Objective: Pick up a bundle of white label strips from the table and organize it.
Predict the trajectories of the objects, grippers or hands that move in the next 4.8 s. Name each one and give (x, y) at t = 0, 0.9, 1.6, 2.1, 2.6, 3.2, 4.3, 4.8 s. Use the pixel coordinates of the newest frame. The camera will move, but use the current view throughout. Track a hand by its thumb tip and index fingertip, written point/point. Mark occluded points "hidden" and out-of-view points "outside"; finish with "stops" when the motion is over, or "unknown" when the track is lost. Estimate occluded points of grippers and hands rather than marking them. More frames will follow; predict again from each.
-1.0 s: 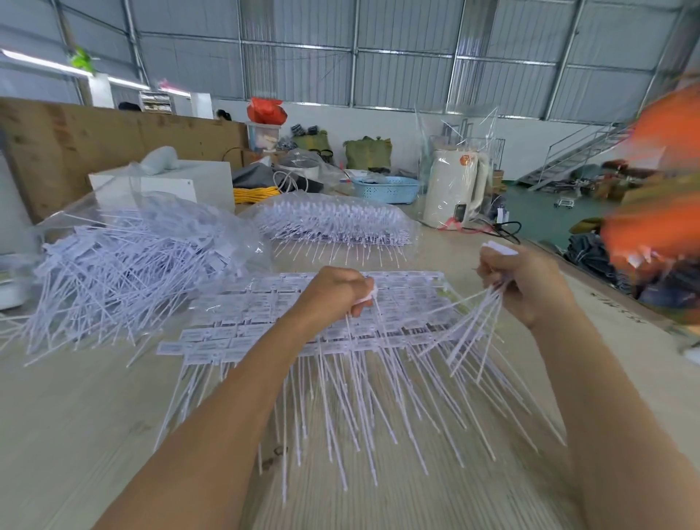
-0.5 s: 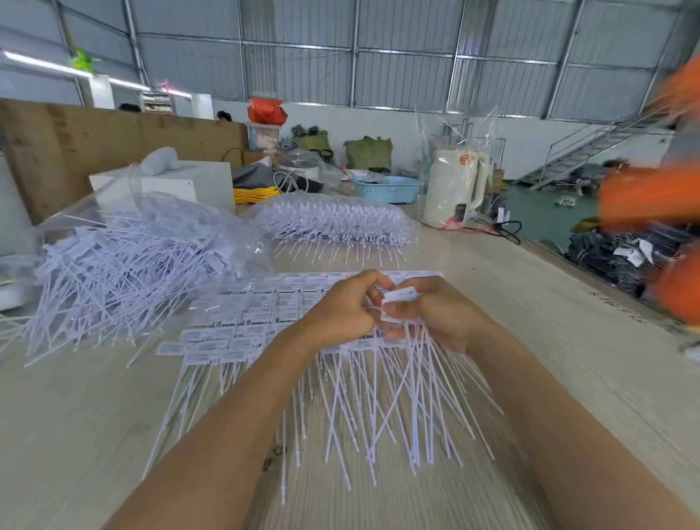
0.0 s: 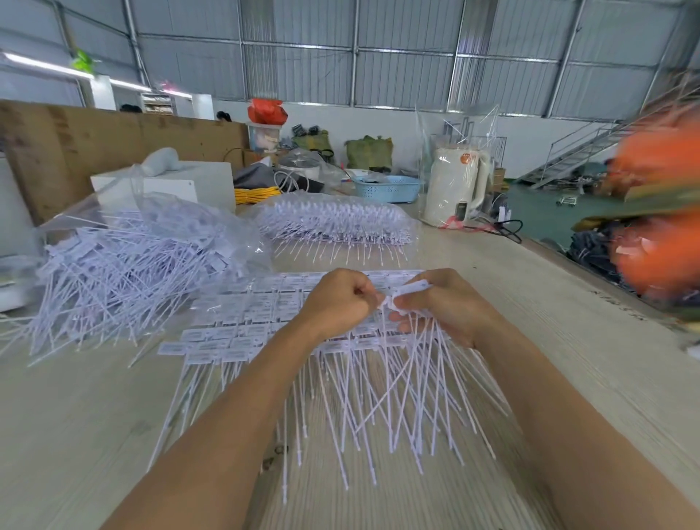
bundle of white label strips: (416, 341) (458, 317) (419, 327) (416, 326) (415, 325) (412, 314) (414, 278) (369, 256)
left hand: (383, 294)/(381, 308) (371, 287)/(369, 305) (369, 308)/(388, 279) (374, 275)/(368, 282) (374, 281)/(378, 285) (377, 261)/(366, 275) (439, 317)/(408, 246) (369, 272)/(367, 253)
right hand: (393, 301)/(397, 299) (448, 266)/(450, 256) (394, 288)/(397, 279) (394, 286)/(394, 279) (391, 284)/(397, 278) (391, 280)/(394, 274) (401, 241)/(413, 239) (355, 232)/(363, 221)

